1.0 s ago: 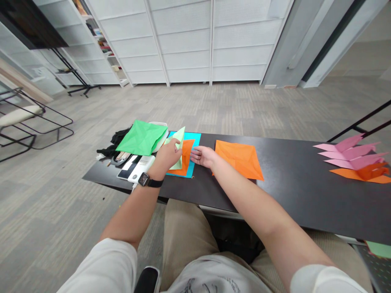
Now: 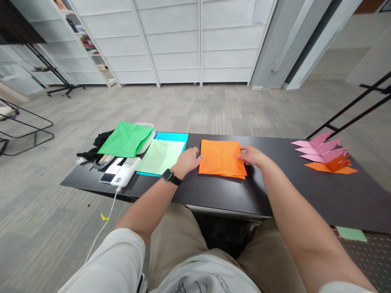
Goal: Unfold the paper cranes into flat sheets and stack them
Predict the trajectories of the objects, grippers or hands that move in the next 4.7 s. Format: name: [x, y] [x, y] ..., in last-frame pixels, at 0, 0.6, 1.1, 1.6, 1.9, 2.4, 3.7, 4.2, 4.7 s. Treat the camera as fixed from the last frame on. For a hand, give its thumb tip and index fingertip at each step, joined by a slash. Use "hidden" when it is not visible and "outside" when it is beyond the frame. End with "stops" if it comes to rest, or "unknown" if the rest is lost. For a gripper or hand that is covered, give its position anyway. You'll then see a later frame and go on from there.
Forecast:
creased orange paper sheet: [222, 158] [221, 160] [223, 159] [191, 148] [173, 149] [161, 155] [163, 155] [159, 157] [159, 157]
left hand: [201, 156]/[198, 154] [204, 155]/[202, 155] [207, 154]/[205, 153] [174, 148]/[168, 148] [147, 145]/[145, 145] [169, 161]/[166, 156] [172, 168]/[168, 158] [188, 153]/[187, 148] [227, 151]/[227, 149]
right hand: [237, 159]/[237, 151] [236, 165]/[239, 154] [238, 163]/[243, 153] [209, 150]/[212, 149] [192, 151]/[195, 150] [175, 153]/[177, 152] [178, 159]/[179, 150] [246, 157]/[243, 154] [341, 167]/[356, 165]

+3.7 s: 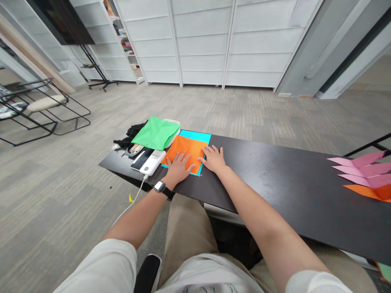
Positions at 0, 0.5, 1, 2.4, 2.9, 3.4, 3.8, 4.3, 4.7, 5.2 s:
orange paper crane: [376, 192] [376, 192] [374, 191] [252, 165] [250, 171] [248, 169] [248, 172] [261, 160] [254, 155] [251, 155]
left hand: [193, 165]/[190, 156] [212, 153]/[211, 148] [252, 157]/[251, 155] [263, 161]/[259, 161] [266, 159]/[259, 165] [259, 154]/[250, 157] [256, 150]/[250, 154] [264, 158]/[260, 158] [259, 157]/[253, 159] [257, 153]/[249, 153]
right hand: [200, 158]/[201, 150] [273, 166]/[269, 162] outside [264, 157]/[262, 153] [266, 155]/[263, 158] [256, 160]/[258, 163] [253, 163]/[257, 168] [270, 152]/[269, 157] [259, 156]/[260, 158] [258, 157]/[258, 158]

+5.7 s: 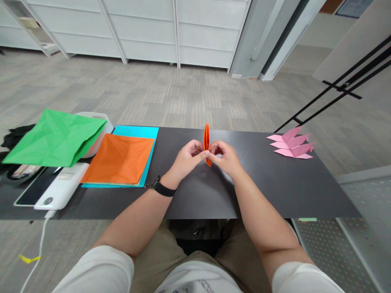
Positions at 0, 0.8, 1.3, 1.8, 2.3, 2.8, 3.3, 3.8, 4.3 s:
orange paper crane: [207, 144] [209, 149] [204, 156] [206, 160] [206, 155] [206, 152] [215, 154] [214, 152] [210, 146]
left hand: [210, 151]/[203, 151] [207, 156]/[208, 148] [209, 158]/[212, 154] [206, 157]/[208, 156] [207, 155]/[207, 156] [207, 153]/[205, 153] [210, 161]/[214, 154] [205, 154]/[205, 155] [212, 159]/[208, 150]
right hand: [203, 155]/[210, 152] [213, 151]/[211, 150] [211, 152]/[211, 146] [210, 157]/[207, 154] [212, 159]/[214, 153] [212, 151]/[214, 155] stops

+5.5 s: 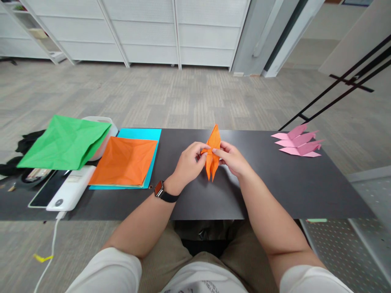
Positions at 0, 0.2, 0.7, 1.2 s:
left hand: [204, 154]/[209, 151] [209, 157]/[210, 151] [210, 158]/[208, 152] [209, 157]/[203, 158]

